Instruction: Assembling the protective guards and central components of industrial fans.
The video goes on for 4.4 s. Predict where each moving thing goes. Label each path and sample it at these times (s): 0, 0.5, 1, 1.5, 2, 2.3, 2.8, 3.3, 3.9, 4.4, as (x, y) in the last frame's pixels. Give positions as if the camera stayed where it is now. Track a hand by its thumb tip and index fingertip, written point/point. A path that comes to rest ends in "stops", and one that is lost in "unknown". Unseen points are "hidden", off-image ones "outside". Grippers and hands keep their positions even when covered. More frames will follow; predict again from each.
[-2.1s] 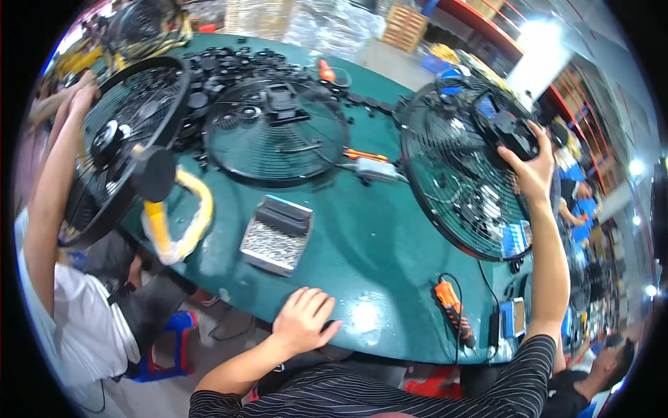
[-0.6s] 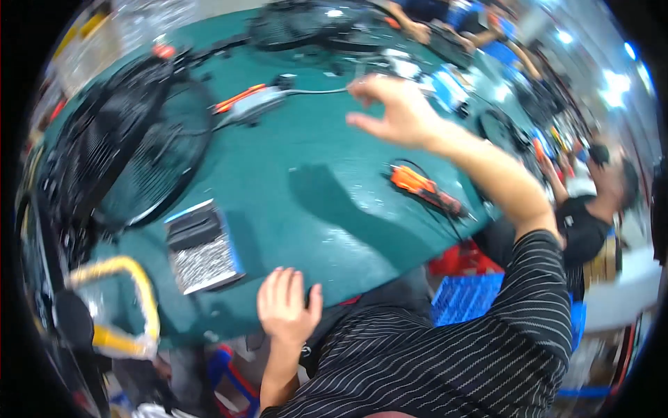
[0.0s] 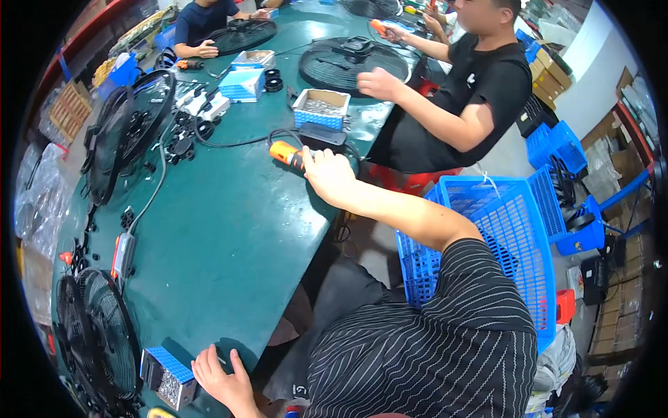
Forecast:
black fan guard rim ring: hidden (469, 300) (466, 300) (473, 290) (491, 267) (521, 249) hidden (200, 295) stops
left hand: (229, 355)/(210, 349) (206, 319)/(193, 312) (204, 320)/(192, 317) (218, 319)/(204, 316) (232, 325)/(216, 319) (236, 325)/(217, 318) (228, 331)/(209, 326) (255, 387)/(237, 388) (212, 377)/(191, 366) (211, 365)/(195, 366)
right hand: (309, 179)/(309, 151) (514, 214)/(519, 223) (422, 276)/(411, 289) (419, 274)/(424, 286) (478, 236)/(472, 247) (568, 204)/(559, 211) (375, 149)/(370, 140) (291, 348)/(286, 331) (292, 192)/(276, 179) (293, 190)/(282, 176)

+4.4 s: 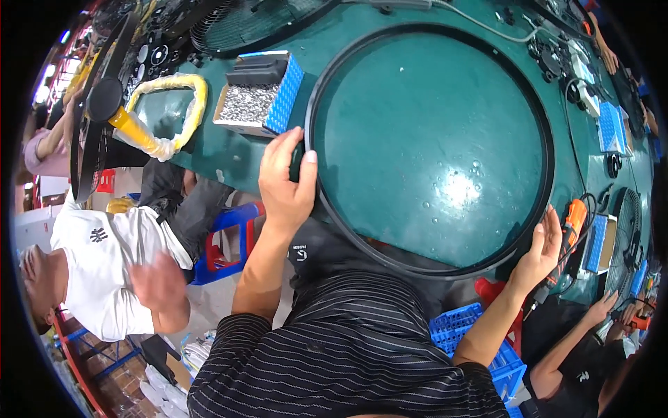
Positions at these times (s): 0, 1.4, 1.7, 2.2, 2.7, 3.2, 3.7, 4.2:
black fan guard rim ring: (429, 149) (455, 147) (456, 147) (452, 145) (453, 146) (452, 147) (439, 146) (433, 149)
left hand: (309, 155)/(296, 131) (312, 158)/(304, 137) (311, 159)/(303, 137) (312, 160)/(304, 139) (314, 158)/(305, 137) (313, 156)/(305, 136) (321, 156)/(310, 134) (322, 154)/(310, 134)
right hand: (539, 227)/(550, 210) (524, 221)/(540, 208) (524, 221)/(540, 208) (525, 222)/(540, 209) (525, 222)/(540, 209) (524, 220)/(540, 207) (525, 221)/(541, 204) (528, 215)/(545, 204)

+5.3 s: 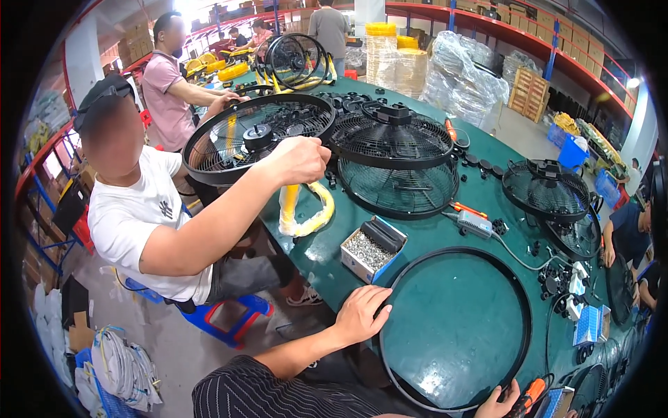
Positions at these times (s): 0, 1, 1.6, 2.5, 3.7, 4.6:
black fan guard rim ring: (455, 329) (449, 337) (451, 335) (464, 332) (446, 335) (457, 304)
left hand: (389, 308)/(389, 291) (373, 293)/(382, 281) (378, 299)/(381, 284) (370, 315)/(392, 300) (330, 253)/(337, 277) (349, 260)/(373, 244)
right hand: (499, 387)/(513, 380) (514, 397)/(516, 384) (493, 391)/(514, 379) (528, 387)/(548, 368) (514, 381)/(522, 360) (545, 374)/(539, 358)

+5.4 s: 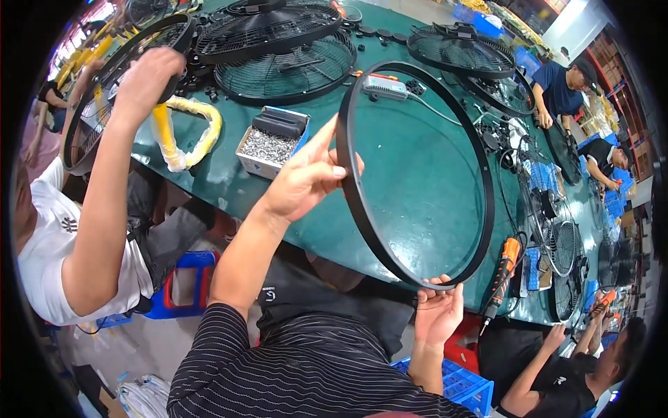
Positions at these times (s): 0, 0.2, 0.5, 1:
black fan guard rim ring: (415, 176) (416, 186) (439, 219) (523, 182)
left hand: (343, 170)/(349, 113) (323, 159)/(332, 126) (315, 151)/(335, 142) (443, 274)/(483, 166)
right hand: (464, 287)/(446, 277) (459, 290)/(447, 279) (452, 299)/(460, 281) (406, 228)/(422, 206)

